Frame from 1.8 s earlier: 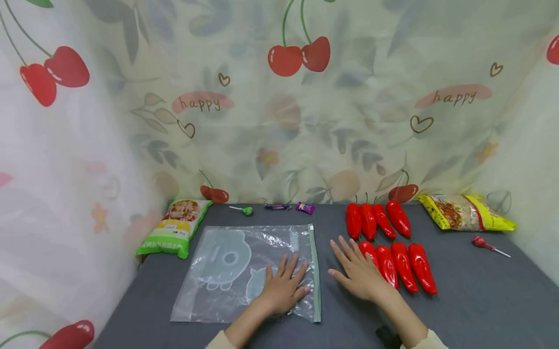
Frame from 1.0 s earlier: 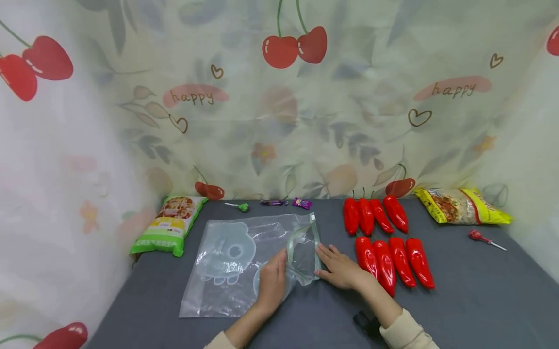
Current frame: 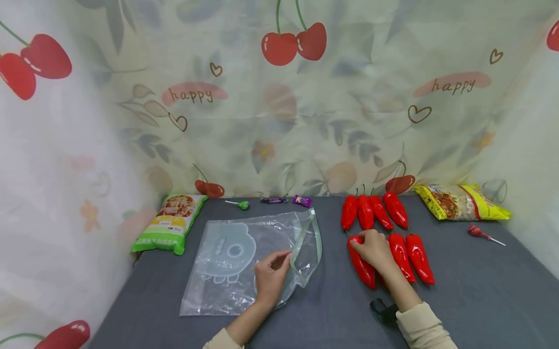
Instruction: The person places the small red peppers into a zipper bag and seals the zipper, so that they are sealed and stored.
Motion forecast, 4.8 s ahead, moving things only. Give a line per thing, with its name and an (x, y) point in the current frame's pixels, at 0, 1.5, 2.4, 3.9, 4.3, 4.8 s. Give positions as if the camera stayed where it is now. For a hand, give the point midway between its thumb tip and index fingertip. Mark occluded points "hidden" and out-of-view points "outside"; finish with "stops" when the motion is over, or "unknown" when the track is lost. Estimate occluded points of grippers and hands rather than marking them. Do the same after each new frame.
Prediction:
small red pepper: (362, 262) (288, 252) stops
small red pepper: hidden (382, 264) (338, 230) (288, 233) stops
small red pepper: (401, 257) (401, 257) (401, 257) (401, 257) (395, 262) (365, 250)
right hand: (352, 234) (375, 233) (356, 219) (396, 223) (388, 234) (373, 223)

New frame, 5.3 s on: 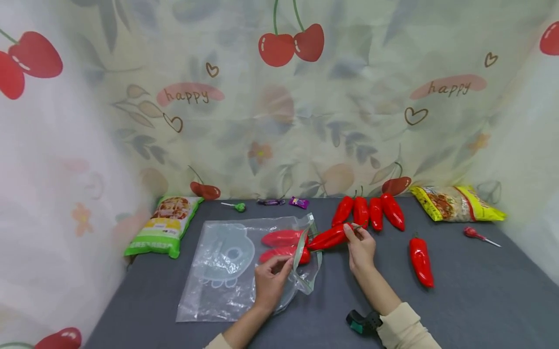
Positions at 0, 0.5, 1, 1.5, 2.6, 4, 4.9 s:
small red pepper: (330, 238) (294, 247) (245, 248) stops
small red pepper: (421, 262) (421, 262) (421, 262) hidden (326, 236) (276, 235) (276, 235)
right hand: (346, 221) (316, 235) (356, 223) unknown

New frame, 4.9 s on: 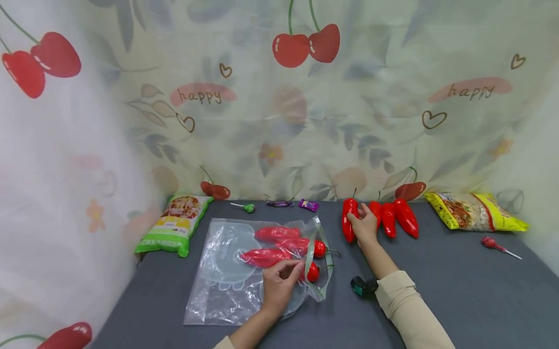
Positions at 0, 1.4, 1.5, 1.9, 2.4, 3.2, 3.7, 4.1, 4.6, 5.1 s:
small red pepper: (349, 220) (305, 255) (300, 257) (295, 249) stops
small red pepper: (375, 212) (375, 212) (375, 212) (375, 212) (370, 218) (352, 225) (335, 236) (312, 241) (298, 244) (298, 244)
right hand: (353, 207) (324, 242) (321, 244) (346, 221) (370, 202) (354, 211) (347, 221) (330, 230) (341, 221) (387, 205)

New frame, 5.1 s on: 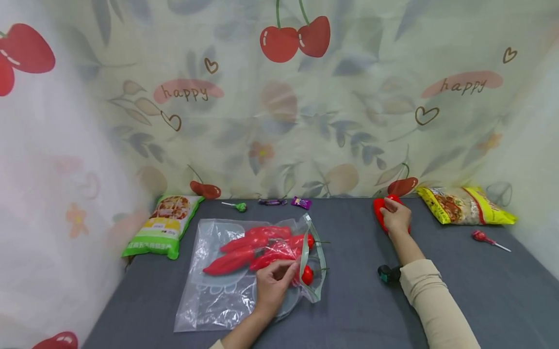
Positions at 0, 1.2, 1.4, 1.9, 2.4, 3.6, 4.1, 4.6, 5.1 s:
small red pepper: (381, 213) (334, 237) (325, 249) (318, 255) (297, 258) (291, 251) stops
small red pepper: (397, 204) (397, 204) (397, 204) (397, 204) (397, 204) (397, 214) (397, 211) (369, 222) (325, 237)
right hand: (380, 202) (345, 219) (341, 226) (333, 236) (322, 245) (400, 198) (396, 202) (373, 205) (339, 222)

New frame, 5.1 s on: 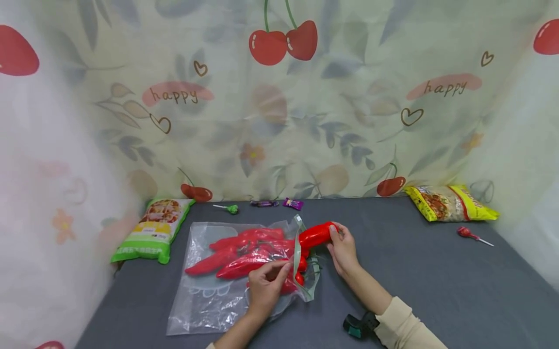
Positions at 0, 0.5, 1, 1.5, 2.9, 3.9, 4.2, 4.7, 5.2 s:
clear zipper bag: (243, 273) (242, 273) (243, 274) (245, 273) (311, 231) (332, 212) (330, 210) (328, 211) (324, 213)
small red pepper: (316, 237) (301, 247) (283, 249) (283, 249) hidden hidden hidden hidden hidden
left hand: (290, 260) (290, 260) (290, 259) (301, 266) (284, 159) (282, 161) (278, 161) (270, 157) (262, 174)
right hand: (330, 222) (312, 234) (315, 239) (307, 242) (333, 180) (282, 159) (313, 156) (397, 155) (330, 156)

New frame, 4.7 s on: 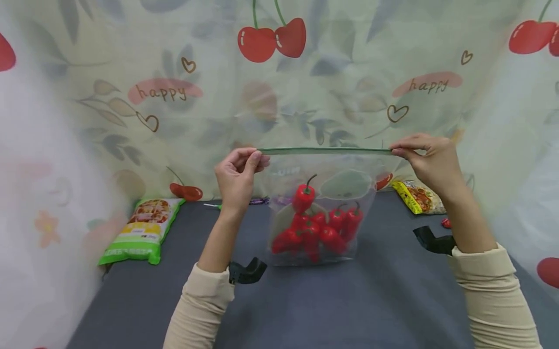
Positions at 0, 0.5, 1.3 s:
clear zipper bag: (319, 206) (315, 208) (316, 181)
left hand: (261, 153) (253, 171) (274, 236)
right hand: (384, 149) (320, 151) (355, 121)

